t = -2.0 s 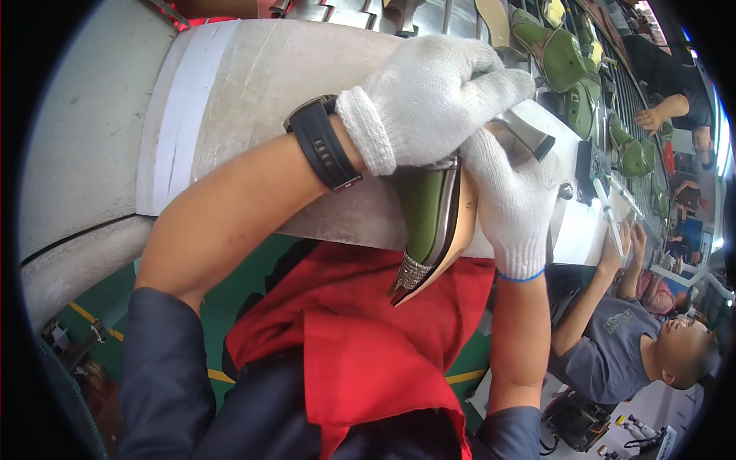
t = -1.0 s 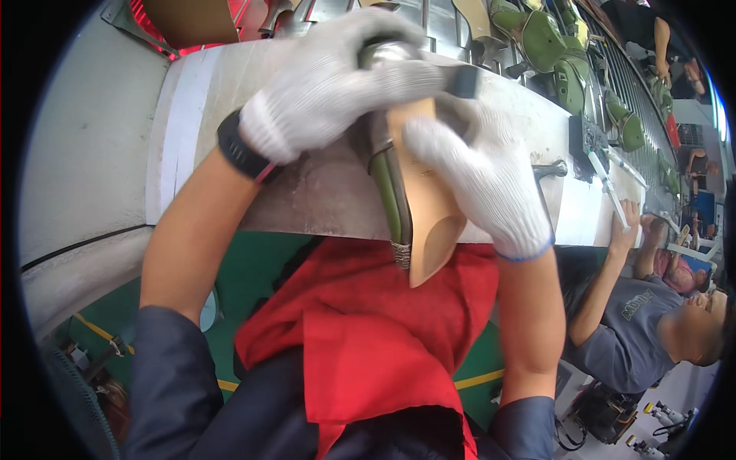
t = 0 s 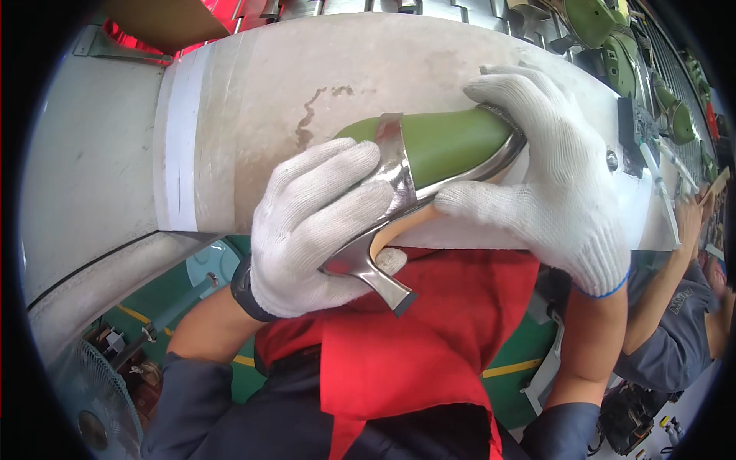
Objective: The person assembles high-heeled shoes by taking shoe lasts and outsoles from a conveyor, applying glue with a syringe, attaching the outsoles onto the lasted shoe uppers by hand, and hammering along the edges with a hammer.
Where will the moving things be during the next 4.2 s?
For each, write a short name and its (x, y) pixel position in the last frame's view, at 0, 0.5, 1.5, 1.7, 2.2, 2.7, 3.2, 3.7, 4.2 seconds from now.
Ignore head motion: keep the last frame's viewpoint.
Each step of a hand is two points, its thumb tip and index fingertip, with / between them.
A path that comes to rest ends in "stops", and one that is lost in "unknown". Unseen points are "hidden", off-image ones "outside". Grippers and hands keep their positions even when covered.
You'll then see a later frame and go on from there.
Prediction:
silver high-heeled shoe on green last: (408, 172) (402, 181) (455, 170) (464, 166) (457, 169) (456, 160) (449, 163) (464, 182) (442, 178)
cobbler's hammer: (607, 162) (607, 162) (607, 162) (596, 192) (664, 224) (624, 207) (636, 103) (589, 215) (506, 267)
left hand: (393, 253)/(382, 181) (393, 258)/(376, 115) (469, 196)/(504, 83) (468, 198)/(516, 86) (451, 204)/(511, 90) (454, 211)/(503, 85) (449, 213)/(494, 88) (477, 204)/(504, 97) (439, 207)/(474, 100)
right hand: (467, 182)/(482, 85) (459, 198)/(460, 115) (579, 178)/(569, 138) (587, 188)/(577, 148) (605, 204)/(606, 156) (537, 234)/(553, 174) (586, 112)/(578, 89) (538, 240)/(545, 182) (482, 253)/(496, 214)

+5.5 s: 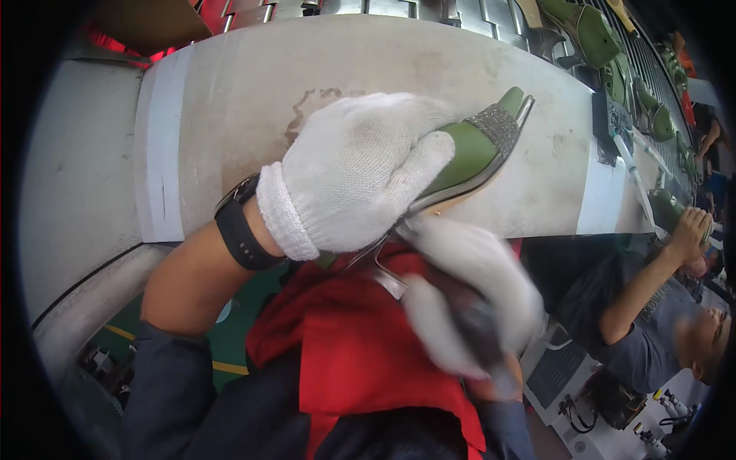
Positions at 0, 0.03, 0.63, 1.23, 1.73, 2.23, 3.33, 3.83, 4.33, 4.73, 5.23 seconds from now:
silver high-heeled shoe on green last: (420, 178) (415, 170) (417, 171) (448, 134) (462, 181) (355, 183) (342, 165) (345, 156) (349, 157) (345, 159) (351, 165)
cobbler's hammer: (466, 310) (451, 295) (541, 220) (538, 140) (626, 328) (492, 293) (471, 351) (499, 298) (540, 225) (487, 143) (489, 139)
left hand: (429, 138)/(442, 114) (434, 138)/(446, 114) (470, 172)/(471, 97) (559, 220)/(630, 4) (559, 267)/(676, 176) (385, 250)/(400, 225) (380, 243)/(389, 217) (387, 235)/(404, 217) (401, 255)/(407, 231) (365, 231)/(377, 218) (353, 237)/(357, 53)
right hand: (420, 285)/(449, 242) (400, 265)/(424, 228) (514, 195)/(529, 152) (545, 114)/(531, 102) (613, 427)/(673, 338) (474, 318)/(483, 285) (407, 349)/(405, 329) (431, 316)/(466, 252) (454, 221)/(467, 172) (521, 71)/(473, 73) (525, 54)/(482, 72)

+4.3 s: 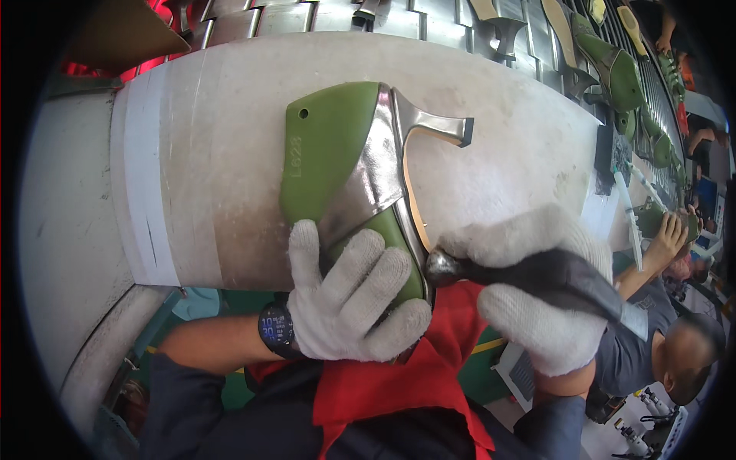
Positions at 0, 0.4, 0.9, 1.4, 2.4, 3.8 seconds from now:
silver high-heeled shoe on green last: (362, 201) (356, 197) (365, 211) (365, 208) (354, 183) outside
cobbler's hammer: (541, 276) (507, 198) (505, 181) (507, 164) (532, 245) (534, 197)
left hand: (410, 299)/(426, 299) (377, 277)/(392, 271) (364, 281)/(388, 104) (355, 268)/(383, 105) (372, 267)/(414, 209) (329, 178)/(337, 138)
right hand: (473, 300)/(486, 240) (565, 164)/(510, 141) (566, 127)/(515, 132) (553, 88)/(504, 97) (550, 219)/(527, 207) (631, 107)/(629, 100)

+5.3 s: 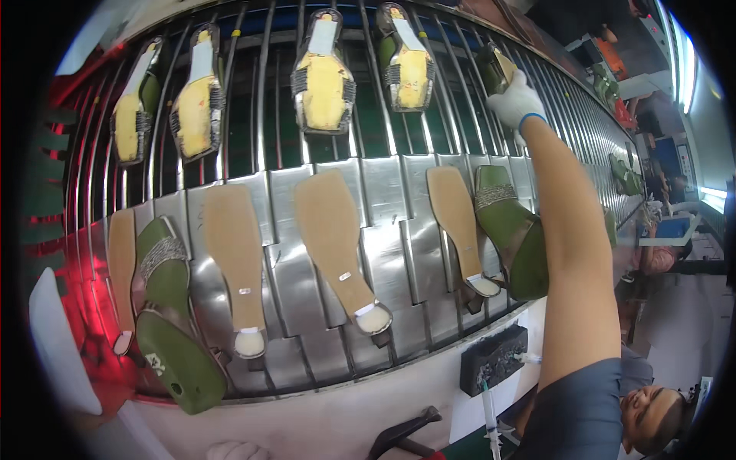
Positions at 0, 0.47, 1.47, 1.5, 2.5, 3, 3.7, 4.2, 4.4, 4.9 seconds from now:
lasted shoe upper with yellow bottom: (497, 71) (478, 111) (195, 452) (201, 450) (209, 457) outside hidden hidden hidden hidden
tan outsole with heel: hidden hidden (303, 427) (304, 432) (296, 451) outside outside outside outside outside
left hand: (270, 456)/(263, 452) (266, 451)/(257, 447) outside/(138, 437) outside/(142, 431) outside/(157, 432) outside unknown
right hand: (490, 97)/(515, 75) (512, 127)/(536, 102) (307, 440)/(321, 421) (312, 444)/(326, 425) outside outside outside outside outside outside

